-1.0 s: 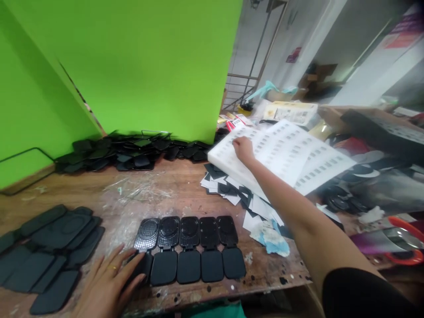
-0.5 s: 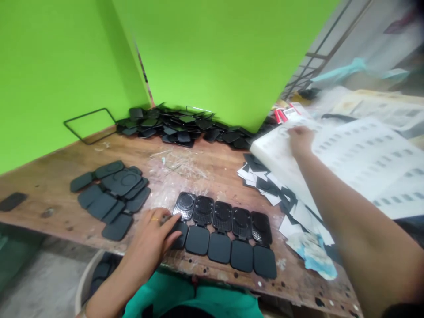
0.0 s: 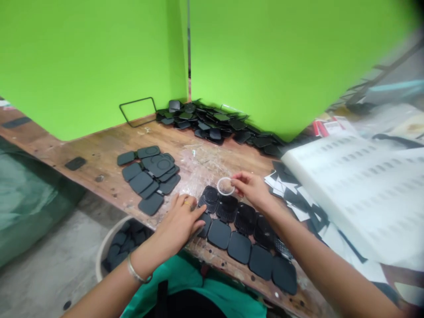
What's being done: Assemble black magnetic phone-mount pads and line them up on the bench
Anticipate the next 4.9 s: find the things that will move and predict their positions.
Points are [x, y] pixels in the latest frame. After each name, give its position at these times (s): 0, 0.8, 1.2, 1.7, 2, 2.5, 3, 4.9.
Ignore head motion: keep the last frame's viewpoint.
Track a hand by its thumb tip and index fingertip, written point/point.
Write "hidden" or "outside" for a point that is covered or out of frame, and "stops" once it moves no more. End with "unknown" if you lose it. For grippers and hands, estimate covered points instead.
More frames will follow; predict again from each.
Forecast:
silver magnet ring: [226, 186] [211, 196] stops
silver magnet ring: hidden hidden hidden hidden hidden [297, 153] [230, 202] [228, 201]
black cover pad with embossed circle: hidden hidden hidden hidden hidden [222, 258] [221, 257] [234, 276]
left hand: [204, 220]/[207, 209] [203, 222]/[207, 208] [203, 216]/[205, 208] [201, 212]/[204, 205] [214, 227]/[217, 217] [229, 240]/[227, 220] [228, 240]/[227, 220] [243, 253]/[246, 231]
right hand: [230, 181]/[232, 182] [217, 189]/[214, 195] [268, 164]/[264, 164] [328, 147]/[323, 145] [321, 150]/[326, 146] [305, 153]/[308, 147] [235, 197]/[235, 198] unknown

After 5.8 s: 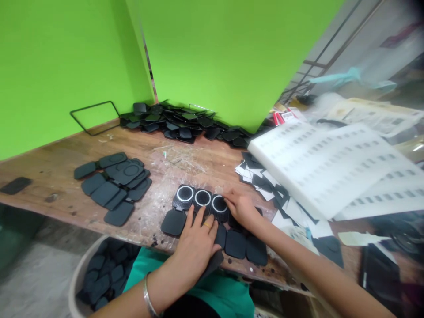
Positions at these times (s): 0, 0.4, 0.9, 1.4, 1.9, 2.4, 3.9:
silver magnet ring: hidden hidden hidden hidden [244, 203] [238, 210] [238, 211]
black cover pad with embossed circle: [213, 263] [211, 260] [212, 260] [230, 266] [233, 265] [233, 263] [230, 258]
left hand: [222, 243]/[218, 223] [219, 240]/[217, 223] [218, 236]/[217, 222] [238, 248]/[238, 226] [240, 248]/[237, 226] [240, 247]/[237, 226] [238, 241]/[237, 225]
right hand: [226, 199]/[220, 203] [275, 161]/[269, 161] [299, 141]/[297, 140] [305, 139]/[303, 138] [249, 197]/[247, 197] [244, 203]/[237, 206] [321, 156]/[319, 158]

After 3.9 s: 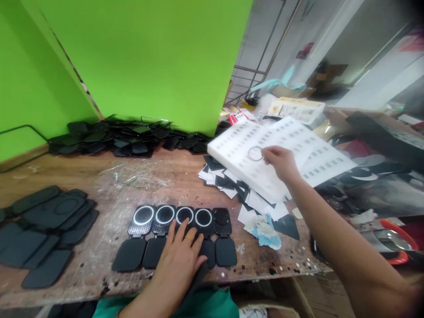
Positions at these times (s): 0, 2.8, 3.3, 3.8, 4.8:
silver magnet ring: [256, 154] [224, 223] stops
black cover pad with embossed circle: [199, 276] [91, 282] [89, 284] outside [147, 262]
left hand: [206, 254]/[204, 237] [95, 251]/[100, 241] [92, 254]/[91, 240] [127, 288]/[113, 257] [129, 249]/[119, 235]

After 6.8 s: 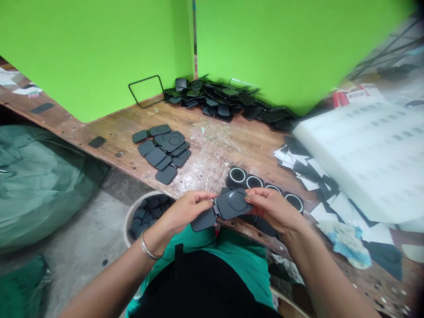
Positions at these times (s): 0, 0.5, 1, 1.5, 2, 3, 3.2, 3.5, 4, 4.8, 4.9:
black hinged phone mount: [215, 210] [216, 212] [217, 213] [217, 212] [216, 211] [214, 214] [217, 213] [220, 224] [150, 139] stops
black cover pad with embossed circle: [233, 204] [233, 205] [233, 206] [233, 205] [230, 204] [229, 203] [231, 201] [231, 210] [157, 130] stops
left hand: [218, 203]/[224, 198] [219, 205]/[225, 199] [223, 204]/[224, 199] [221, 204]/[223, 198] [220, 204]/[221, 198] [217, 204]/[219, 198] [223, 208]/[222, 199] [226, 210]/[227, 221] [154, 129]/[152, 130] [219, 185]/[223, 181] [219, 185]/[222, 180]
right hand: [243, 198]/[250, 203] [241, 199]/[248, 204] [242, 200]/[251, 207] [242, 200]/[252, 209] [245, 199]/[248, 208] [239, 199]/[249, 204] [234, 194]/[234, 199] [238, 185]/[239, 204] [266, 193]/[258, 206] [281, 171]/[278, 175] [299, 163]/[294, 166]

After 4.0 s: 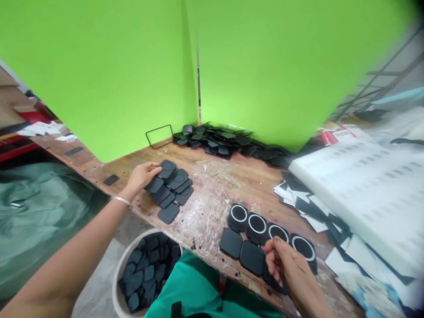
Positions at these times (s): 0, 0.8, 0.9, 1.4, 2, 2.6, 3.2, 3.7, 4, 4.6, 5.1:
black pad sheet with white backing: hidden hidden hidden [304, 203] [300, 205] [295, 206] [284, 203] [228, 210] [221, 226] [224, 207] [218, 181]
black cover pad with embossed circle: hidden hidden hidden hidden hidden hidden hidden [221, 226] [220, 238] [224, 237] [299, 226]
left hand: [164, 169]/[162, 169] [222, 225]/[226, 220] [222, 225]/[225, 219] [221, 222]/[224, 215] [220, 220]/[223, 219] [220, 221]/[224, 221] [221, 217]/[221, 213] [220, 217]/[219, 211] [217, 226]/[218, 217] [214, 204]/[214, 212] [221, 192]/[217, 184]
right hand: [270, 236]/[265, 252] [284, 211]/[281, 215] [300, 203]/[297, 206] [319, 213]/[312, 213] [302, 209]/[297, 210] [300, 215]/[304, 212] [285, 208]/[299, 208] [237, 222]/[231, 215] [220, 217]/[215, 219] [249, 260]/[233, 252] [305, 230]/[312, 220]

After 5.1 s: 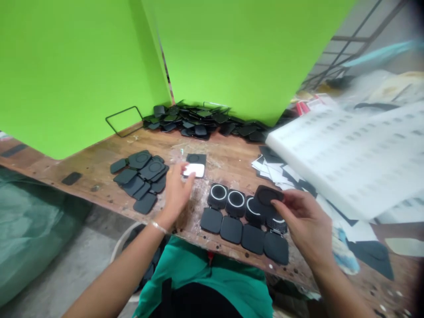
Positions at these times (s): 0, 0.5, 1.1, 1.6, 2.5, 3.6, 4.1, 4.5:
black hinged phone mount: [215, 208] [210, 206] [198, 232] [197, 235] [200, 237] stops
black cover pad with embossed circle: [269, 197] [248, 198] [210, 220] [209, 222] [212, 223] stops
left hand: [196, 176]/[192, 169] [207, 209]/[206, 190] [200, 231]/[207, 220] [199, 234]/[208, 225] [202, 234]/[210, 224] [206, 228]/[211, 225] stops
right hand: [274, 200]/[280, 190] [255, 196]/[261, 201] [219, 212]/[227, 217] [215, 215]/[224, 220] [217, 215]/[226, 221] [220, 215]/[228, 223] [221, 216]/[229, 224] [223, 216]/[231, 225]

